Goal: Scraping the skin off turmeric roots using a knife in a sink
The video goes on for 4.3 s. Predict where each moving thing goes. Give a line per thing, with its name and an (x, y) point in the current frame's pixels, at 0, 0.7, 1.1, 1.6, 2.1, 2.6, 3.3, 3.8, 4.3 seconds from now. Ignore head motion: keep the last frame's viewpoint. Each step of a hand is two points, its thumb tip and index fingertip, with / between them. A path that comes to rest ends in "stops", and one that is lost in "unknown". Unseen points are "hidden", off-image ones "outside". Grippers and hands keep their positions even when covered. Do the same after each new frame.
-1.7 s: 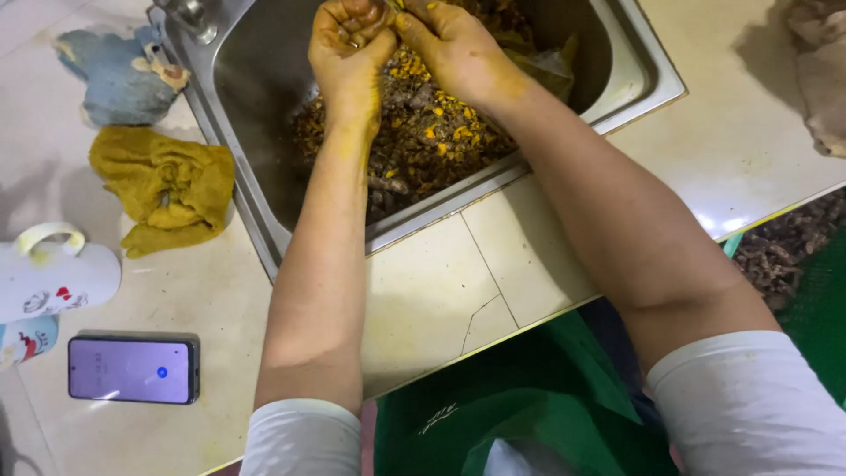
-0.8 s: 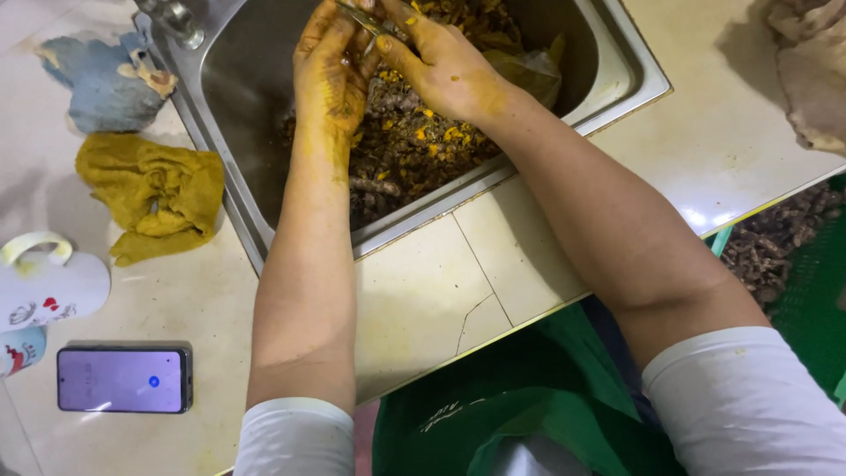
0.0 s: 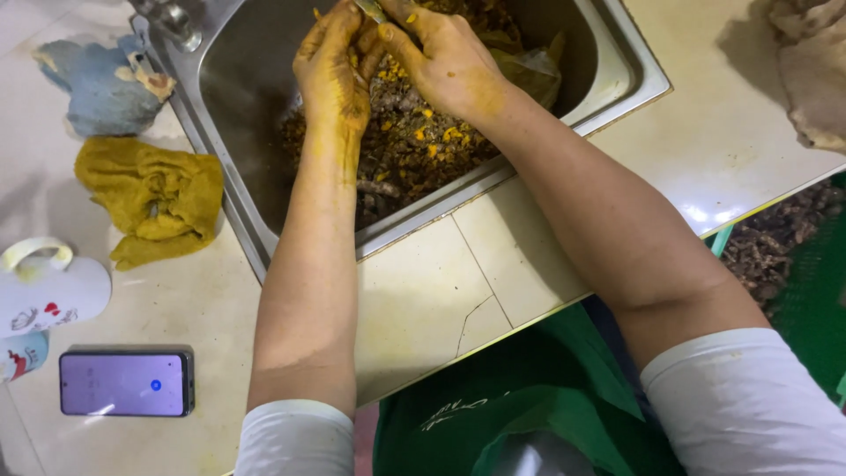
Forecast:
kitchen knife: (374, 12) (369, 12) (367, 21) (442, 104) (360, 38) (369, 24) (363, 36) outside (366, 31)
small peeled turmeric root: (359, 12) (357, 15) (361, 9) (376, 10) (353, 20) (367, 15) (364, 16) (408, 42) (368, 21)
left hand: (354, 12)/(350, 3) (356, 16)/(347, 9) (356, 12)/outside (373, 15)/outside (353, 25)/outside (363, 26)/(358, 14) (362, 32)/outside (405, 38)/(409, 14) (365, 36)/(366, 0)
right hand: (383, 29)/(369, 7) (382, 33)/outside (374, 38)/outside (389, 4)/(385, 25) (371, 52)/outside (380, 42)/outside (371, 48)/outside (408, 2)/(410, 20) (376, 44)/outside

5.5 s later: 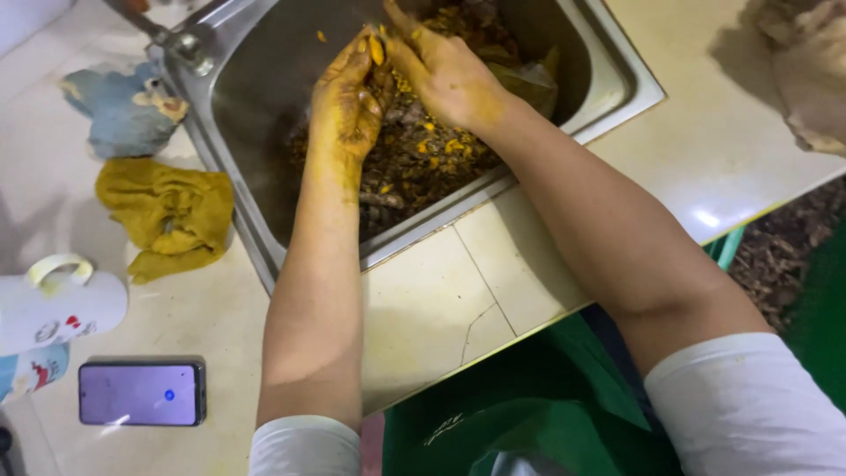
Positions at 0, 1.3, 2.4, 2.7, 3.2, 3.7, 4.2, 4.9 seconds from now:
kitchen knife: hidden hidden hidden (411, 64) (381, 87) (372, 88) (327, 86) (344, 74)
stained beige towel: (806, 73) (806, 73) (806, 73) (806, 73) outside outside (474, 80) (705, 157)
small peeled turmeric root: (375, 49) (481, 23) hidden hidden hidden hidden hidden hidden
left hand: (367, 48)/(370, 29) (498, 18)/(485, 5) (390, 149)/(411, 89) (362, 159)/(317, 86) (408, 119)/(393, 86) (398, 116)/(381, 81) (368, 104)/(344, 80) (383, 99)/(364, 76)
right hand: (386, 42)/(386, 5) (422, 112)/(427, 113) (407, 137)/(410, 65) (421, 94)/(412, 3) (705, 16)/(785, 31) outside (482, 101)/(477, 78) (628, 216)/(586, 138)

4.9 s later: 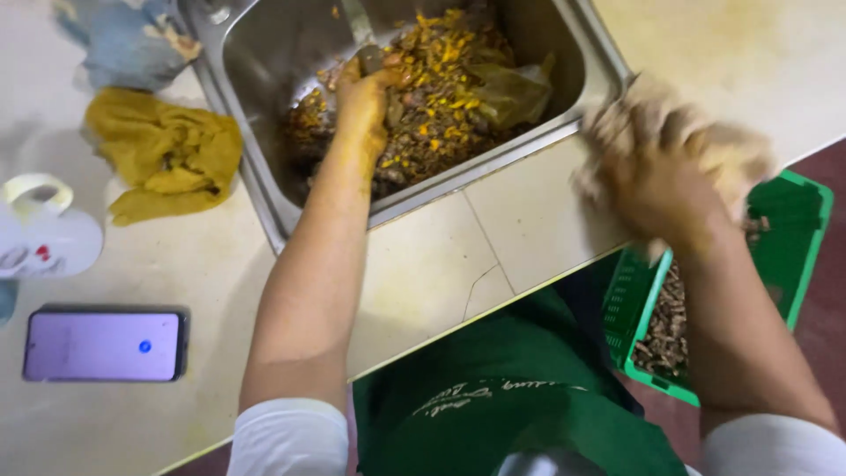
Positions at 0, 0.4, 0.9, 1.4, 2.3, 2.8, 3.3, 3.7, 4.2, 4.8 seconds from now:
kitchen knife: (366, 48) (367, 60) hidden hidden (488, 40) (470, 61) (469, 50) (465, 51) (452, 24) (462, 40)
stained beige towel: (677, 156) (445, 247) (605, 153) (451, 248) (707, 112) stops
long curved turmeric root: hidden hidden hidden hidden hidden (363, 156) (384, 153) (398, 151) (417, 47) (417, 113)
right hand: (622, 194)/(591, 124) (429, 315)/(437, 279) (559, 161)/(617, 92) (491, 259)/(467, 249) (474, 61)/(479, 45) (460, 81)/(463, 25) (454, 75)/(456, 37) (460, 67)/(458, 36) (430, 51)/(432, 28) (439, 70)/(442, 63)

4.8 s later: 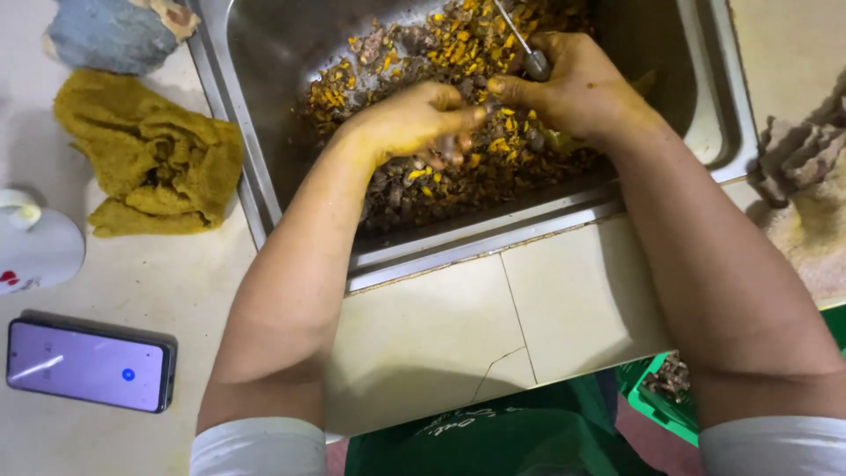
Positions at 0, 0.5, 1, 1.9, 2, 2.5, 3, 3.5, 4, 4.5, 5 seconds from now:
kitchen knife: (526, 50) (485, 36) (445, 74) (452, 68) (440, 88) (426, 104) (488, 39) (543, 5) (556, 10) (490, 31) (502, 33)
long curved turmeric root: (452, 135) (433, 33) (444, 26) (431, 41) (434, 30) (430, 18) (432, 50) (477, 55) (500, 71) (454, 61) (452, 59)
left hand: (483, 121)/(479, 123) (422, 24)/(434, 19) outside outside outside outside outside (464, 85)/(474, 8) (504, 103)/(512, 15) outside outside/(474, 6)
right hand: (489, 86)/(495, 74) (494, 60)/(504, 81) (470, 98)/(491, 125) (469, 113)/(486, 102) (457, 126)/(473, 117) (460, 135)/(467, 143) (497, 88)/(507, 91) (503, 50)/(521, 34) (513, 30)/(537, 19) (498, 67)/(513, 69) (503, 67)/(512, 88)

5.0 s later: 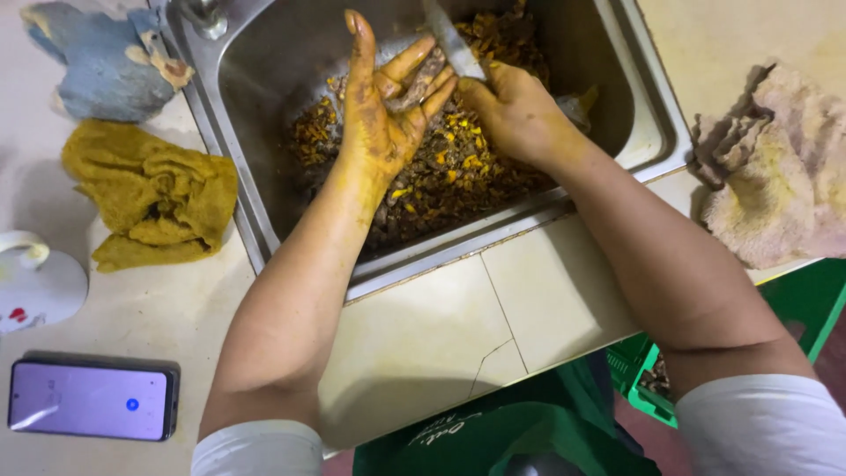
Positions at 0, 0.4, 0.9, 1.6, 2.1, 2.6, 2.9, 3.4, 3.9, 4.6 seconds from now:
kitchen knife: (461, 58) (440, 79) (446, 67) (402, 126) (422, 120) (423, 123) (424, 125) (419, 123) (414, 122) (409, 111)
long curved turmeric root: (419, 82) (420, 77) (427, 58) (404, 68) (392, 60) (396, 66) (401, 66) (398, 72) (403, 62) (402, 56)
left hand: (355, 29)/(435, 37) (355, 24)/(411, 30) (371, 27)/(428, 17) (329, 30)/(403, 25) (312, 30)/(397, 23) (336, 28)/(404, 27) (343, 23)/(413, 30) (332, 26)/(409, 32) (306, 26)/(412, 21) (289, 32)/(412, 19)
right hand: (465, 86)/(476, 104) (443, 105)/(457, 127) (454, 101)/(471, 86) (445, 149)/(441, 141) (443, 143)/(454, 140) (450, 143)/(468, 145) (450, 149)/(470, 153) (447, 150)/(460, 156) (430, 147)/(446, 159) (420, 146)/(436, 152)

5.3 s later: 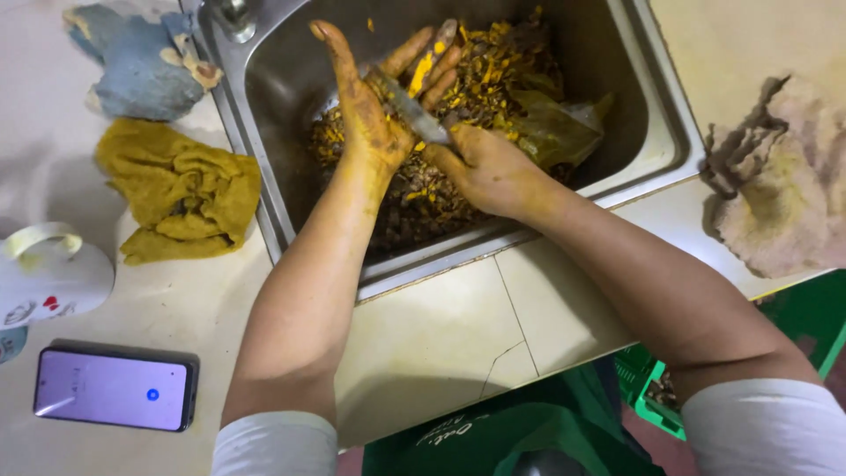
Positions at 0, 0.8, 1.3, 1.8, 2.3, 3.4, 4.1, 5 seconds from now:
kitchen knife: (422, 122) (447, 89) (472, 65) (502, 39) (476, 74) (466, 78) (473, 59) (482, 84)
long curved turmeric root: (428, 62) (460, 50) (464, 76) (464, 75) (451, 69) (460, 82) (457, 81) (450, 90)
left hand: (323, 37)/(437, 32) (388, 44)/(454, 33) (412, 44)/(479, 42) (441, 114)/(476, 47) (428, 110)/(450, 69) (428, 116)/(443, 76) (446, 120)/(465, 53) (445, 106)/(395, 20)
right hand: (437, 150)/(452, 165) (455, 123)/(460, 140) (479, 104)/(488, 85) (500, 72)/(506, 73) (476, 94)/(496, 105) (476, 96)/(497, 112) (478, 92)/(493, 113) (487, 105)/(494, 120)

